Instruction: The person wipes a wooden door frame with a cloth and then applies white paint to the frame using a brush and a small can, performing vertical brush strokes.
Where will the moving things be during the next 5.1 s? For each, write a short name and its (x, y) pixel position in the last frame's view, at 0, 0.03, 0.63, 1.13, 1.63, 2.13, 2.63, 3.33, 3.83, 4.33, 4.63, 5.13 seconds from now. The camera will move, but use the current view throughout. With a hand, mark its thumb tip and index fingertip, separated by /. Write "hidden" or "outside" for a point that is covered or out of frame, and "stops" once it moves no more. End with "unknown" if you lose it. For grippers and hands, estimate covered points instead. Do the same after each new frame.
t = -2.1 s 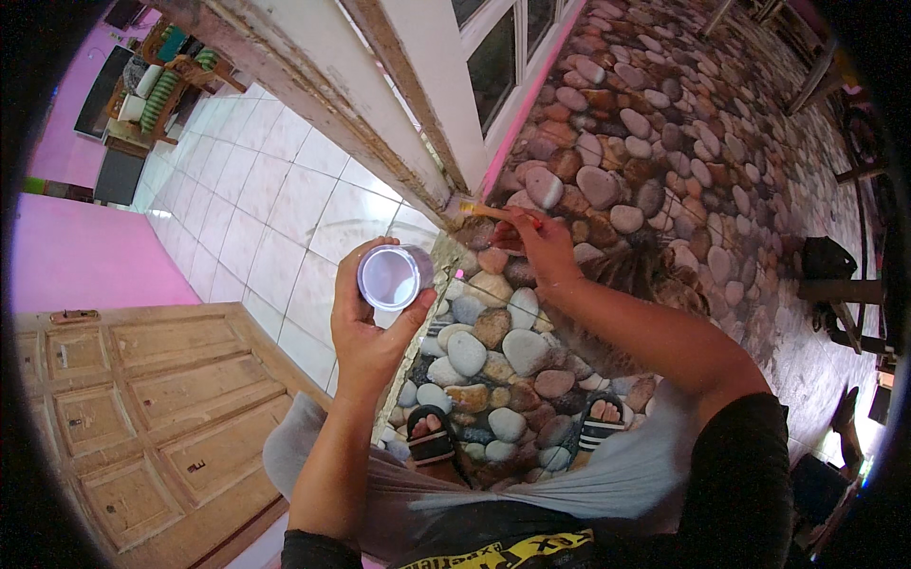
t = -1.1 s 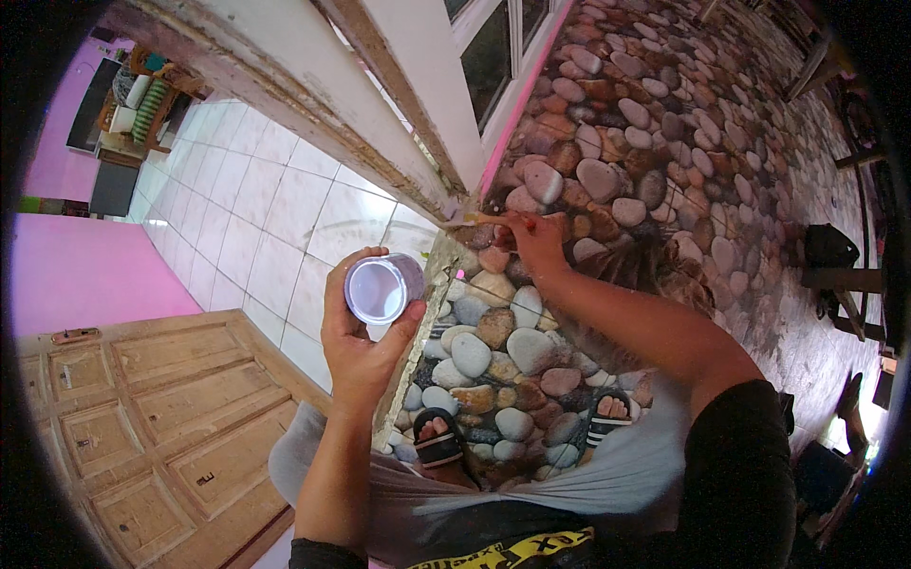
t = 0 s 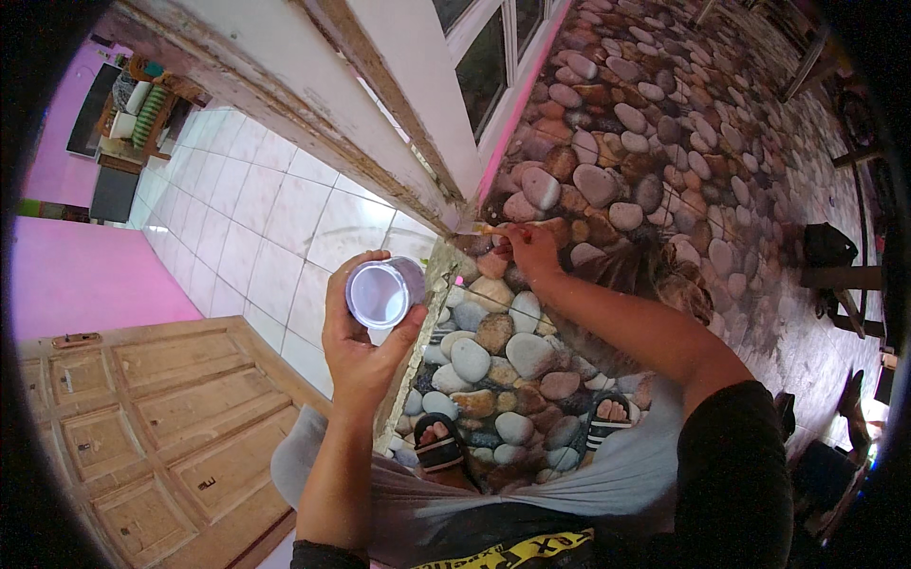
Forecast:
small can of white paint: (383, 292) (384, 292) (378, 298) (374, 296) (372, 289) (409, 286) (449, 286) (457, 287) (457, 283) (446, 279) (424, 275) (385, 276)
wooden-handled paintbrush: (492, 230) (492, 230) (475, 214) (483, 229) (482, 222) (538, 209) (503, 291) (502, 290) (504, 269) (515, 230) (519, 190) (470, 187)
left hand: (418, 311)/(372, 255) (419, 312)/(372, 255) (424, 320)/(364, 259) (421, 318)/(357, 258) (415, 309)/(358, 251) (449, 304)/(401, 256) (479, 310)/(437, 257) (483, 309)/(446, 256) (485, 302)/(448, 252) (479, 296)/(437, 250) (460, 288)/(419, 251) (425, 287)/(380, 250)
right hand: (506, 227)/(502, 234) (504, 225)/(499, 233) (495, 216)/(484, 214) (493, 252)/(480, 227) (500, 251)/(482, 220) (573, 212)/(580, 185) (517, 301)/(518, 277) (511, 295)/(520, 270) (529, 245)/(531, 237) (560, 194)/(553, 193) (555, 185)/(550, 178) (509, 214)/(498, 189)

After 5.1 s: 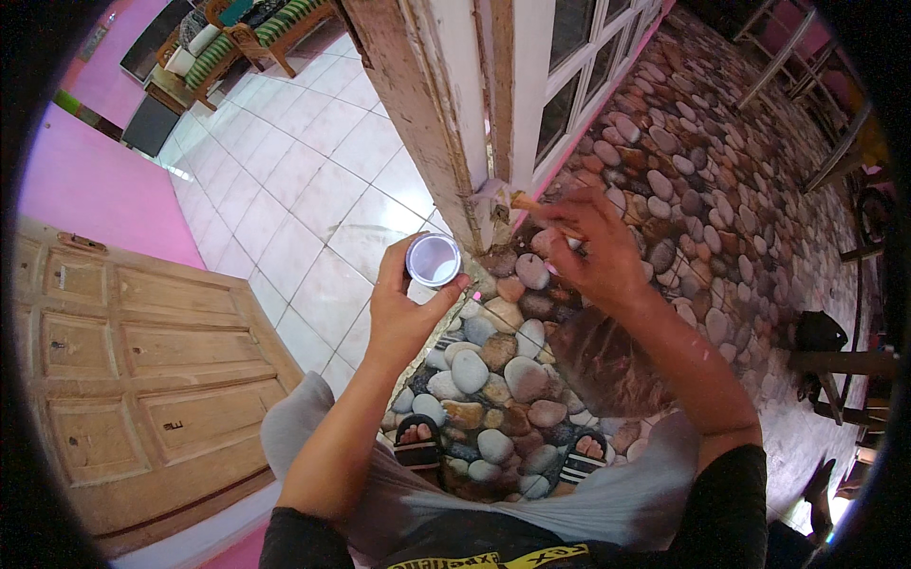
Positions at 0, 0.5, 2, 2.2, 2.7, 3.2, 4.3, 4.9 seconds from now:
small can of white paint: (433, 262) (426, 259) (424, 261) (422, 263) (432, 265) (442, 261) (471, 270) (487, 280)
wooden-handled paintbrush: (530, 205) (528, 206) (517, 242) (509, 236) (509, 210) (547, 218) (781, 91) (841, 141)
left hand: (467, 281)/(433, 239) (461, 280)/(425, 234) (455, 286)/(421, 232) (455, 286)/(422, 235) (463, 288)/(430, 233) (476, 289)/(437, 228) (505, 305)/(475, 247) (519, 311)/(494, 253)
right hand: (556, 235)/(552, 212) (545, 236)/(540, 207) (527, 272)/(522, 248) (518, 264)/(510, 237) (529, 253)/(519, 219) (571, 255)/(564, 227) (842, 166)/(833, 140) (856, 141)/(840, 143)

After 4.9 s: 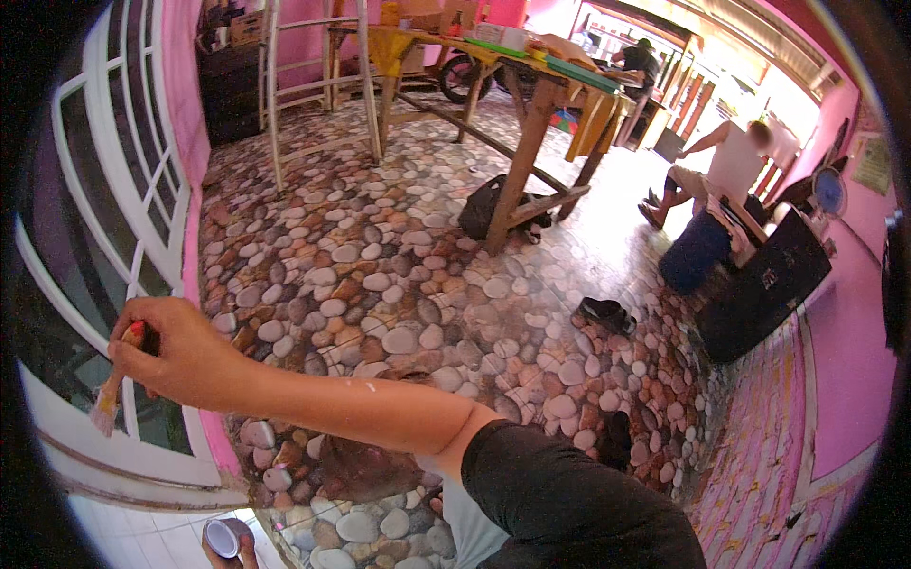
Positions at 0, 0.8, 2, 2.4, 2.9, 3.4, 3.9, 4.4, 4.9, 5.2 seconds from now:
small can of white paint: (225, 538) (229, 540) (234, 536) (227, 551) (223, 555) (209, 550) (196, 545) (180, 541) (183, 552) (185, 555)
wooden-handled paintbrush: (117, 378) (131, 401) (155, 448) (166, 507) (182, 549) (184, 551) (164, 509) (152, 474) hidden hidden
left hand: (248, 534)/(215, 522) (254, 533)/(217, 521) (255, 534)/(221, 528) (249, 550)/(210, 542) (242, 553)/(205, 547) unknown
right hand: (119, 348)/(128, 352) (134, 363)/(140, 369) (149, 411)/(155, 413) (150, 475)/(156, 472) (162, 529)/(164, 523) (168, 538)/(169, 530) (138, 473)/(147, 473) (131, 430)/(141, 436) unknown

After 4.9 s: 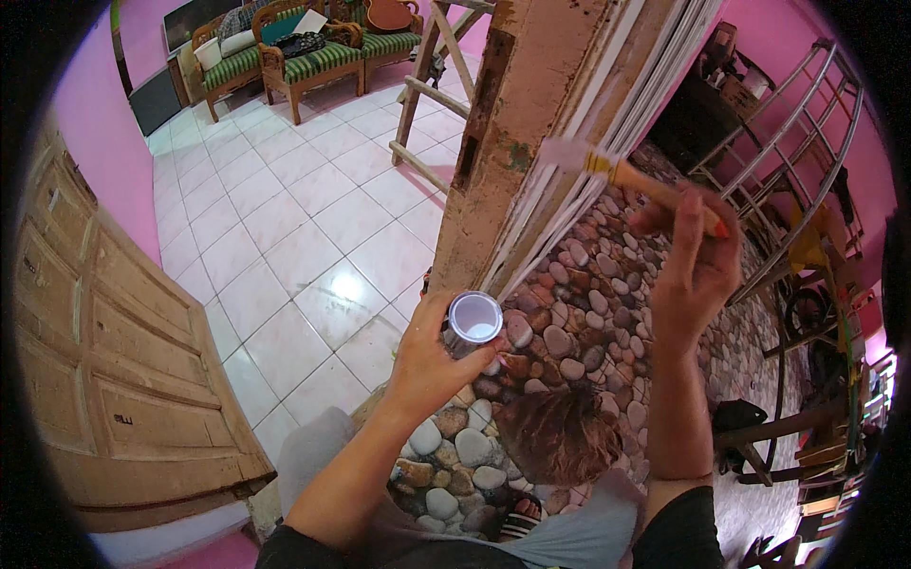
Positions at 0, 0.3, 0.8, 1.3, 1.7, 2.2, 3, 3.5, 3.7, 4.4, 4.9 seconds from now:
small can of white paint: (473, 321) (467, 322) (461, 324) (458, 327) (459, 328) (443, 320) (435, 318) (434, 315) (434, 315) (439, 318) (442, 319)
wooden-handled paintbrush: (631, 179) (610, 223) (655, 178) (716, 89) outside (551, 267) (543, 287) (535, 297) (518, 313) (537, 291) (558, 270)
left hand: (503, 347)/(471, 297) (493, 348)/(461, 300) (486, 346)/(458, 302) (483, 351)/(455, 304) (482, 352)/(457, 307) (466, 346)/(440, 297) (461, 343)/(433, 296) stops
right hand: (696, 203)/(687, 189) (651, 236)/(654, 220) (713, 192)/(718, 173) (787, 117)/(779, 93) unknown

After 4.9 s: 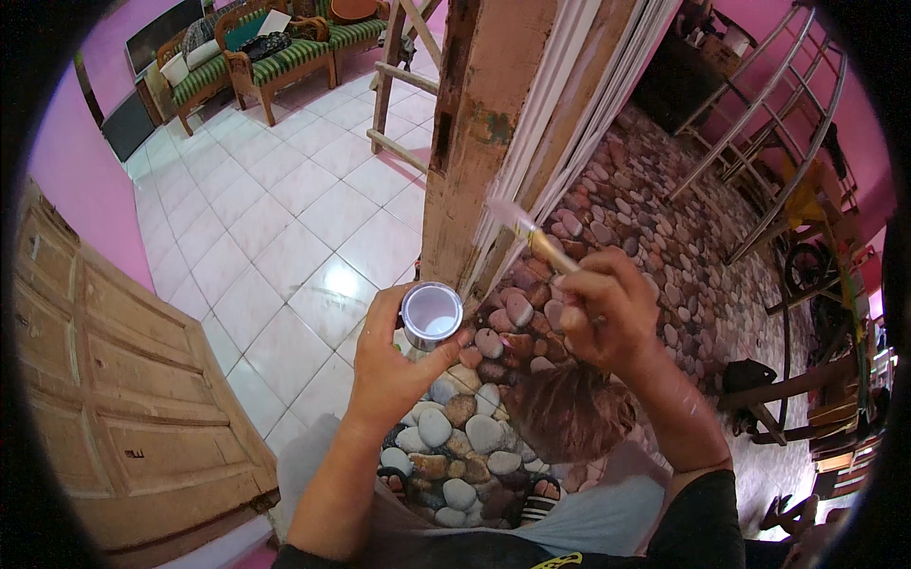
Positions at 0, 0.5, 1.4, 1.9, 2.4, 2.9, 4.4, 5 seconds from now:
small can of white paint: (431, 314) (429, 316) (429, 319) (426, 319) (421, 322) (412, 314) (424, 317) (445, 328)
wooden-handled paintbrush: (549, 250) (708, 21) hidden hidden hidden (707, 84) (533, 318) (492, 321)
left hand: (459, 340)/(426, 291) (455, 338)/(422, 296) (462, 341)/(426, 297) (457, 342)/(420, 298) (456, 343)/(415, 299) (443, 338)/(404, 293) (451, 340)/(424, 292) (466, 357)/(440, 303)
right hand: (556, 311)/(563, 284) (778, 110)/(775, 85) unknown

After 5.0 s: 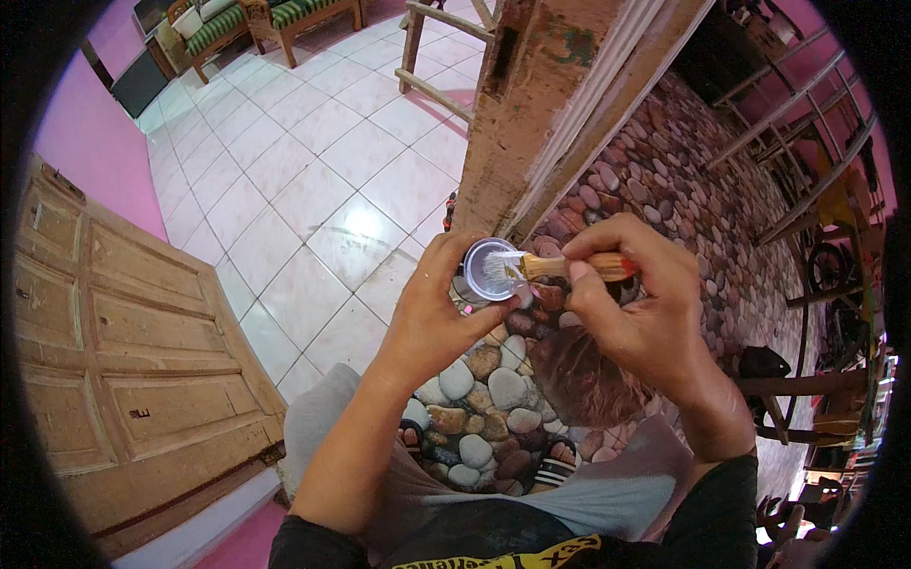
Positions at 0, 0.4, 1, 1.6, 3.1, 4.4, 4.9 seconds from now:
small can of white paint: (491, 272) (493, 271) (488, 259) (453, 227) (452, 232) hidden (448, 233)
wooden-handled paintbrush: (558, 266) (560, 264) (567, 254) (547, 251) (530, 274) (524, 272) (510, 284)
left hand: (512, 305)/(487, 242) (516, 305)/(489, 239) (509, 291)/(485, 234) (480, 254)/(447, 202) (483, 259)/(448, 208) unknown
right hand: (573, 274)/(579, 254) (583, 267)/(586, 252) (622, 263)/(612, 261) (564, 265)/(561, 261) (540, 285)/(546, 276) (538, 295)/(543, 282) (516, 300)/(524, 295)

